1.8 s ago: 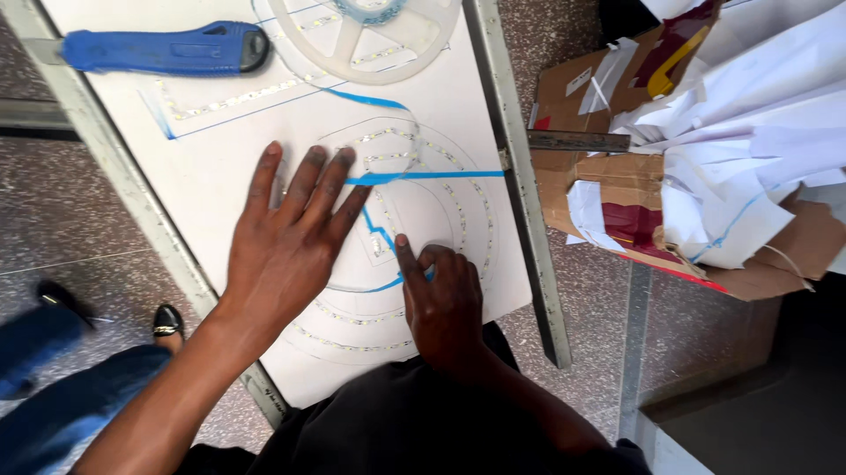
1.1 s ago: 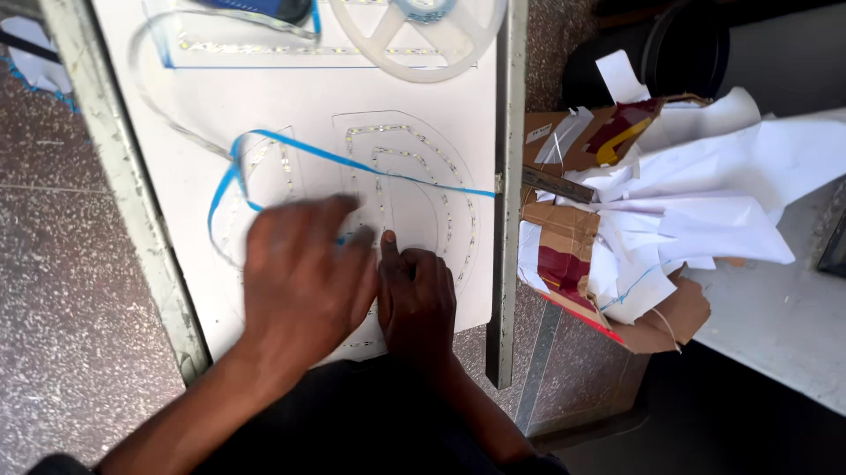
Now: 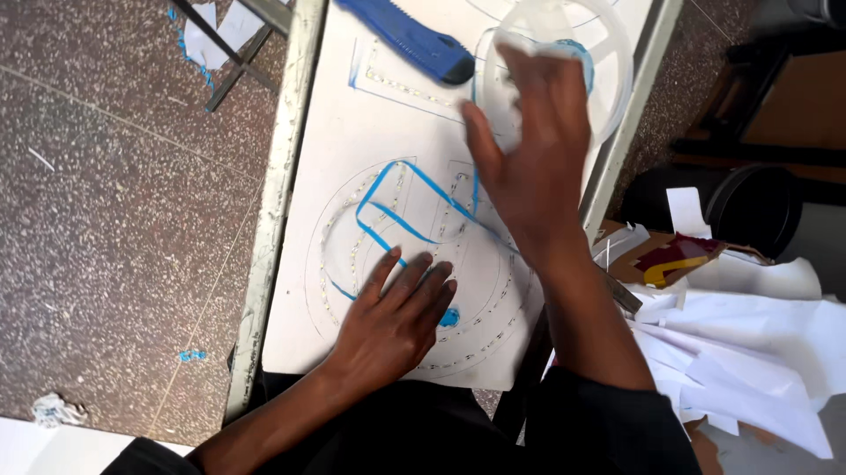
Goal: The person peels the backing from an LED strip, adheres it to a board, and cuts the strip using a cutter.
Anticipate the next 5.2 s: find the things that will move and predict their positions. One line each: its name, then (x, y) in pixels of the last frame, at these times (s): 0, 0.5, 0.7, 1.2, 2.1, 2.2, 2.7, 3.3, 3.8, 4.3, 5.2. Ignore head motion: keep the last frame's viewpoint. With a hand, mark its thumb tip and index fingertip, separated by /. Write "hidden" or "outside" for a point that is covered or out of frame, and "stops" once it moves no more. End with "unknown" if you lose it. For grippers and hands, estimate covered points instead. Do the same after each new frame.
blue utility cutter: (412, 42) (498, 182) (503, 273) (482, 279) stops
blue backing ribbon: (431, 183) (418, 180) (422, 178) (407, 179) (414, 174) (412, 172) (422, 172) (430, 168) (433, 169) (437, 172) (430, 169)
left hand: (441, 306)/(450, 286) (435, 299)/(442, 280) (433, 298)/(442, 283) (440, 291)/(442, 286) (440, 294)/(443, 290) (440, 294)/(442, 289) (439, 293)/(439, 294) (444, 285)/(448, 283) (441, 291)/(444, 289) (439, 292)/(436, 300) (440, 292)/(445, 294)
right hand: (472, 98)/(492, 62) (488, 206)/(492, 141) (502, 284)/(498, 254) (488, 289)/(490, 262) (492, 284)/(488, 264) (492, 283)/(490, 264) (492, 287)/(495, 267) (494, 285)/(496, 268) (499, 281)/(497, 267) (512, 275)/(505, 270) (489, 289)/(494, 266)

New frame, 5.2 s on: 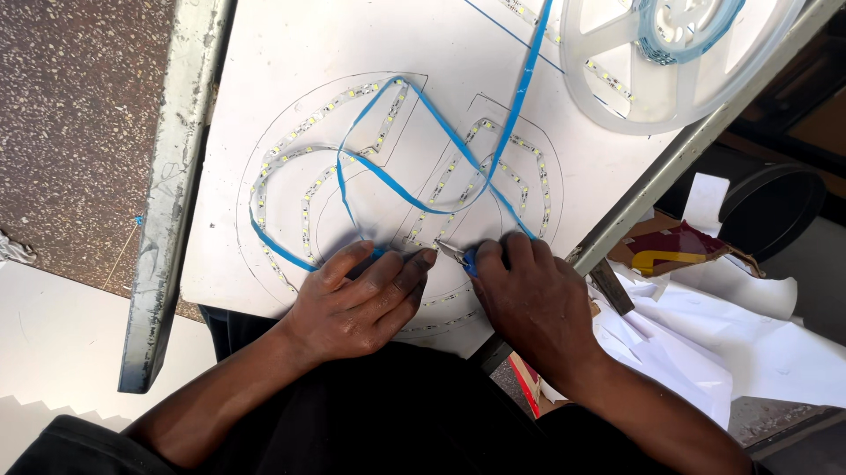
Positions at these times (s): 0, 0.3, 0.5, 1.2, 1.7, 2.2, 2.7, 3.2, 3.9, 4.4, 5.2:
blue utility cutter: (469, 261) (469, 259) (470, 262) (407, 309) (319, 383) (209, 439) (416, 343) (329, 410) stops
blue-backed LED strip: (395, 186) (395, 186) (396, 192) (255, 258) (140, 317) (218, 207) (371, 186) (244, 179) stops
blue backing ribbon: (446, 125) (445, 122) (448, 126) (335, 293) outside (358, 381) (264, 394) (176, 427) stops
left hand: (418, 283)/(424, 281) (416, 306)/(421, 299) (408, 313)/(413, 306) (9, 411)/outside outside (231, 327)/(287, 329) (225, 349)/(255, 338) (254, 306)/(320, 307) (199, 323)/(272, 316) stops
right hand: (479, 271)/(493, 247) (481, 268)/(496, 248) (479, 271)/(494, 248) (422, 309)/(410, 248) (331, 362)/(375, 305) (191, 408)/(236, 368) (419, 312)/(458, 336) (355, 315)/(377, 314) (303, 321)/(314, 320) (295, 325)/(308, 329) (270, 322)/(271, 329)

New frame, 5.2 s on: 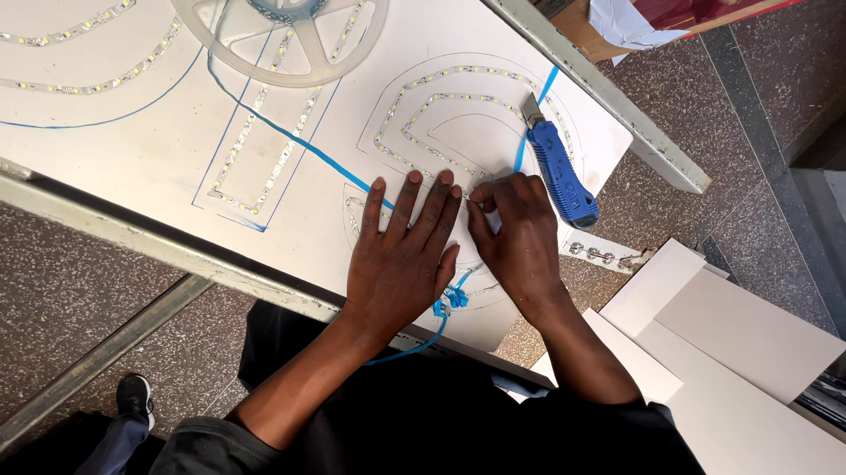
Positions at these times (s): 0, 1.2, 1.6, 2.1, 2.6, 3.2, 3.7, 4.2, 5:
left hand: (457, 245)/(461, 191) (459, 247)/(463, 193) (457, 247)/(461, 192) (456, 246)/(467, 193) (458, 210)/(470, 187) (469, 201)/(466, 206) (461, 194)/(464, 200) (438, 234)/(461, 216) (441, 240)/(482, 210)
right hand: (475, 200)/(477, 198) (483, 195)/(478, 184) (488, 190)/(484, 184) (485, 213)/(484, 199) (491, 211)/(478, 203) (482, 193)/(481, 184) (484, 175)/(485, 167) (475, 169)/(481, 168) (486, 166)/(488, 167)

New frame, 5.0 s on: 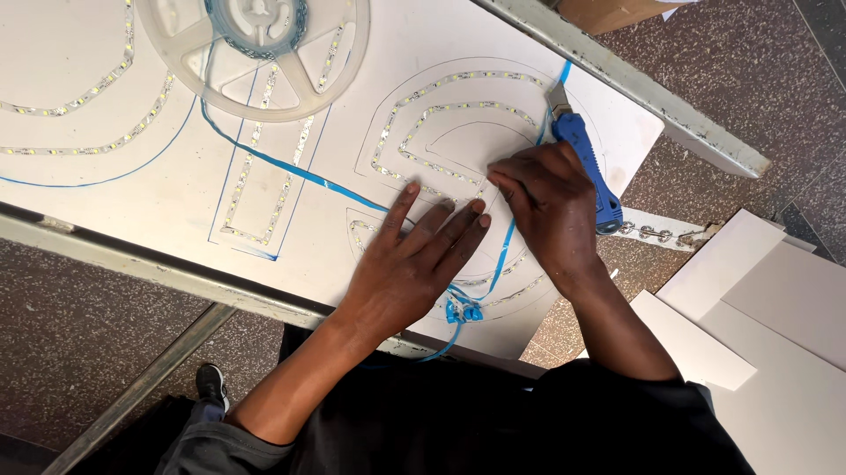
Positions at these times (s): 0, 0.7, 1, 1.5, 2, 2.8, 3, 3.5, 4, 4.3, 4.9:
blue utility cutter: (586, 158) (586, 158) (586, 158) (586, 158) (586, 158) (586, 158) (586, 158) (597, 190) (510, 141) (397, 0) (397, 0)
white plastic reel with blue core: (256, 15) (256, 15) (256, 15) (256, 15) (256, 15) (256, 15) (256, 15) (256, 15) (256, 36) outside outside
blue-backed LED strip: (336, 187) (336, 187) (336, 187) (336, 187) (336, 187) (336, 187) (336, 187) (336, 187) (336, 187) (300, 298) outside
left hand: (452, 250)/(490, 218) (458, 259)/(492, 211) (466, 271)/(491, 219) (467, 276)/(485, 238) (477, 277)/(480, 230) (422, 225)/(423, 185) (423, 176)/(412, 109) (295, 131)/(303, 67) (214, 115)/(214, 91) (122, 82)/(124, 70) outside
right hand: (493, 169)/(495, 171) (504, 198)/(485, 177) (508, 203)/(483, 178) (515, 212)/(477, 187) (513, 218)/(479, 189) (432, 184)/(432, 121) (424, 173)/(423, 106) (578, 214)/(614, 186) (463, 177)/(493, 128) (230, 164)/(243, 101) outside

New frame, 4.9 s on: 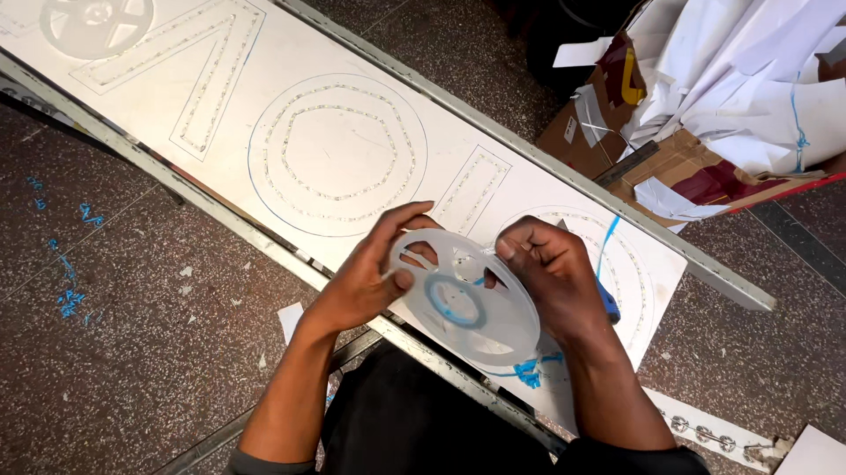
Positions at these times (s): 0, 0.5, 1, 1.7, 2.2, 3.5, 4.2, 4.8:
white plastic reel with blue core: (457, 300) (443, 279) (451, 304) (381, 286) (355, 288) (380, 216) (353, 168) (382, 193)
blue-backed LED strip: (492, 372) (471, 367) (486, 373) (423, 357) (437, 360) (467, 263) (428, 188) (473, 223)
left hand: (409, 285)/(428, 228) (377, 262)/(382, 248) (445, 290)/(433, 286) (347, 311)/(336, 283) (332, 297)/(320, 291) (356, 223)/(353, 217) (352, 202)/(348, 192) (371, 225)/(376, 209)
right hand: (497, 248)/(495, 261) (531, 269)/(530, 288) (486, 263)/(497, 278) (457, 240)/(468, 261) (451, 253)/(465, 271) (467, 216)/(463, 223) (425, 160)/(432, 174) (449, 219)/(447, 226)

